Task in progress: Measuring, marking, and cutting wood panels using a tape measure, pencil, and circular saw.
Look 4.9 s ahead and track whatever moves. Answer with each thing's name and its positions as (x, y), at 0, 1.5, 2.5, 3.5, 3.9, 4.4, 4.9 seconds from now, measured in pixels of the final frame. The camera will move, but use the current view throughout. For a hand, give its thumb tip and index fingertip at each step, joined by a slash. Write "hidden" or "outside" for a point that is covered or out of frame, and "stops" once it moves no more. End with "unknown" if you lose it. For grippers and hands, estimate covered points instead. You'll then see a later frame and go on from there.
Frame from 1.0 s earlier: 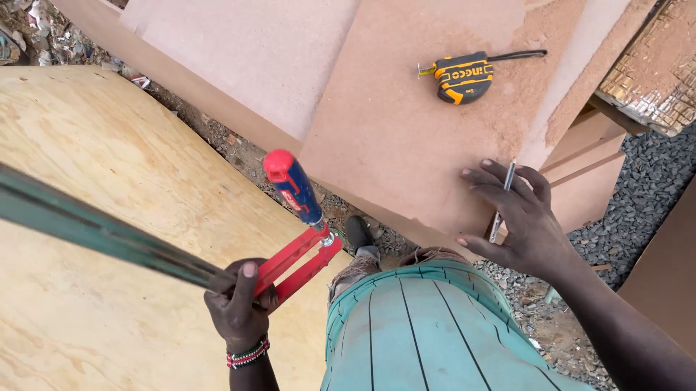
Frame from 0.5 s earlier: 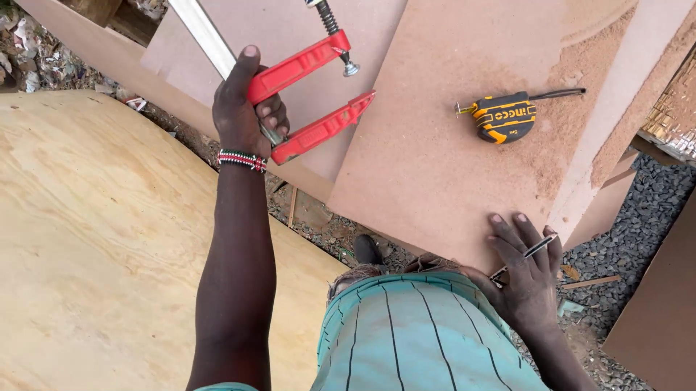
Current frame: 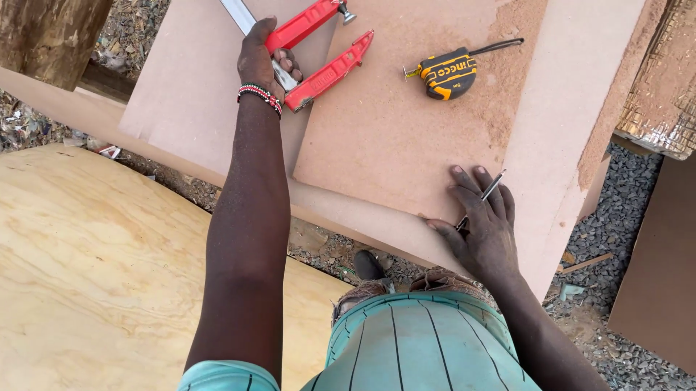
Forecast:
red bar clamp: (288, 46) (331, 81) stops
black and yellow tape measure: (448, 74) (333, 239) (251, 183) (281, 174) (294, 171) stops
pencil: (482, 199) (583, 318) (589, 301) (334, 210) stops
small brown MDF panel: (413, 109) (405, 146) stops
left hand: (273, 20)/(281, 32) (353, 256)/(351, 227) (262, 187)/(248, 180) (274, 175)/(273, 161) (287, 175)/(277, 181) (270, 178)/(267, 184) (285, 175)/(285, 161)
right hand: (431, 223)/(452, 188) (559, 300)/(550, 307) (557, 296)/(557, 298) (319, 209)/(316, 205) stops

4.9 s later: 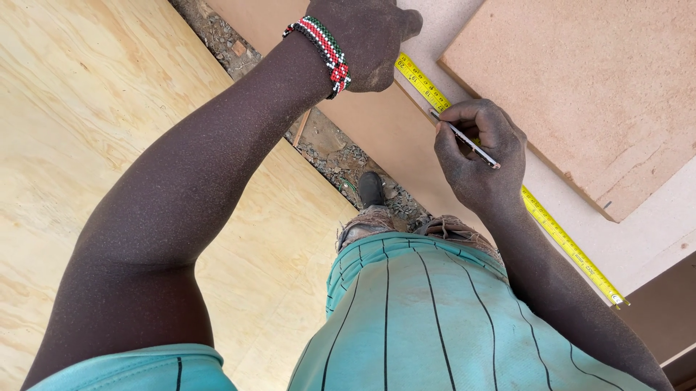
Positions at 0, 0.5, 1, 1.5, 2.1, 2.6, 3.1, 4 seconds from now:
black and yellow tape measure: (398, 58) (396, 58) (395, 56) (367, 96) (622, 168) outside outside outside
pencil: (467, 140) (467, 138) (464, 139) (587, 299) (689, 295) outside (680, 189) hidden
small brown MDF panel: (587, 87) (587, 87) (587, 87) (587, 87) (587, 87) (587, 87) (670, 48) outside
left hand: (385, 57)/(397, 38) (390, 58)/(392, 38) (382, 58)/(392, 36) (387, 143)/(362, 91) (664, 208)/outside outside (485, 28)/outside outside
right hand: (444, 125)/(444, 122) (445, 124)/(446, 121) (442, 127)/(442, 122) (541, 292)/(512, 272) (668, 278)/(639, 238) outside (651, 172)/(667, 176) (623, 110)/(611, 151)

